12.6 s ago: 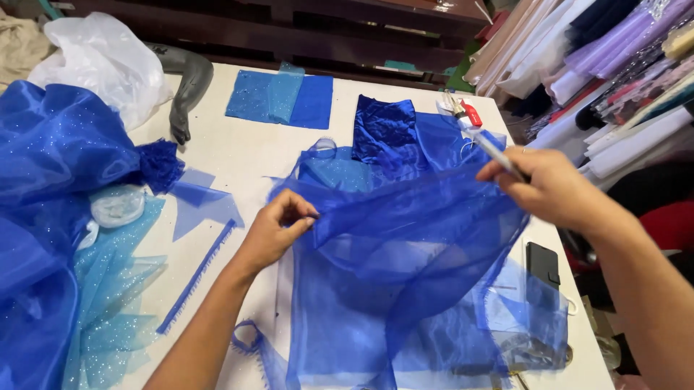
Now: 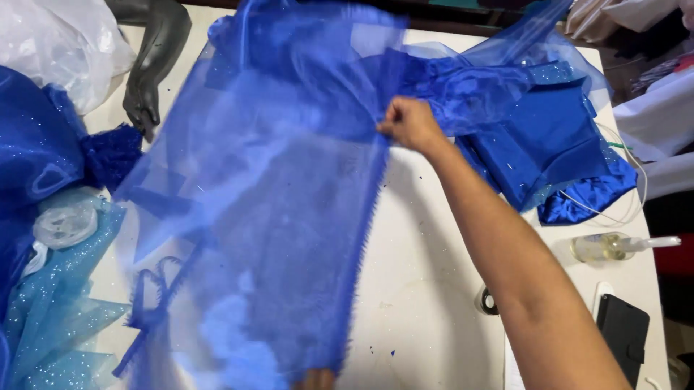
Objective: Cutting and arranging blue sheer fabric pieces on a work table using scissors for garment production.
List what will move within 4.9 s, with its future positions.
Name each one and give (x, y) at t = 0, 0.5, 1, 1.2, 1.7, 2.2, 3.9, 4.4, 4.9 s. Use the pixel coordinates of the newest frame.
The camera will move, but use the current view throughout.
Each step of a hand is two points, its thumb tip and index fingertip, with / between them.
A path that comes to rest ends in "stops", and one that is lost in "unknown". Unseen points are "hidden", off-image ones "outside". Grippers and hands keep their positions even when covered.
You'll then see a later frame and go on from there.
large sheer blue fabric: (276, 184) (346, 194) (337, 213) (340, 216) (338, 245) (337, 242) hidden hidden (349, 215)
right hand: (382, 129)/(390, 124) (421, 180)/(425, 178) (409, 266)/(426, 239) outside/(378, 365) outside outside unknown

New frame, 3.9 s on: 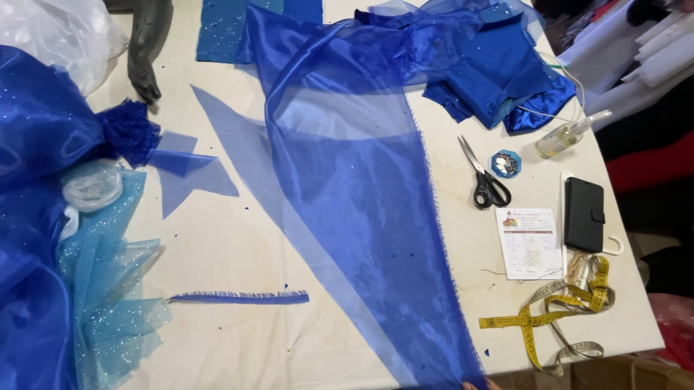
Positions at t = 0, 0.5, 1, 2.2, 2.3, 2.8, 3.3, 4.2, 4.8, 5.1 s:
large sheer blue fabric: hidden hidden (353, 138) (339, 139) (337, 138) (349, 127) (348, 135) (348, 128) (334, 131) (329, 134)

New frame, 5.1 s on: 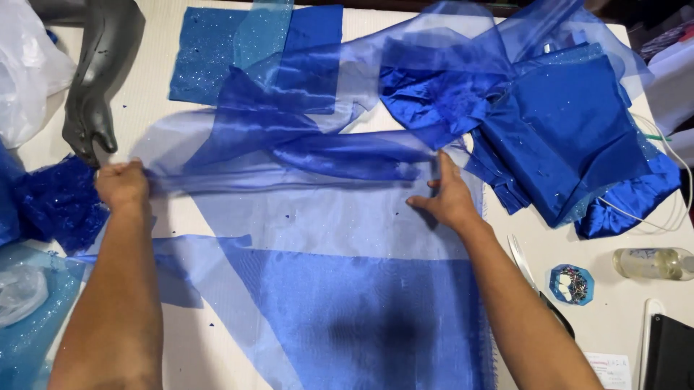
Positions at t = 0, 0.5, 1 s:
left hand: (134, 157)/(129, 165) (188, 150)/(170, 140) (161, 102)/(156, 97)
right hand: (407, 201)/(441, 151) (428, 182)/(428, 184) (475, 114)/(451, 129)

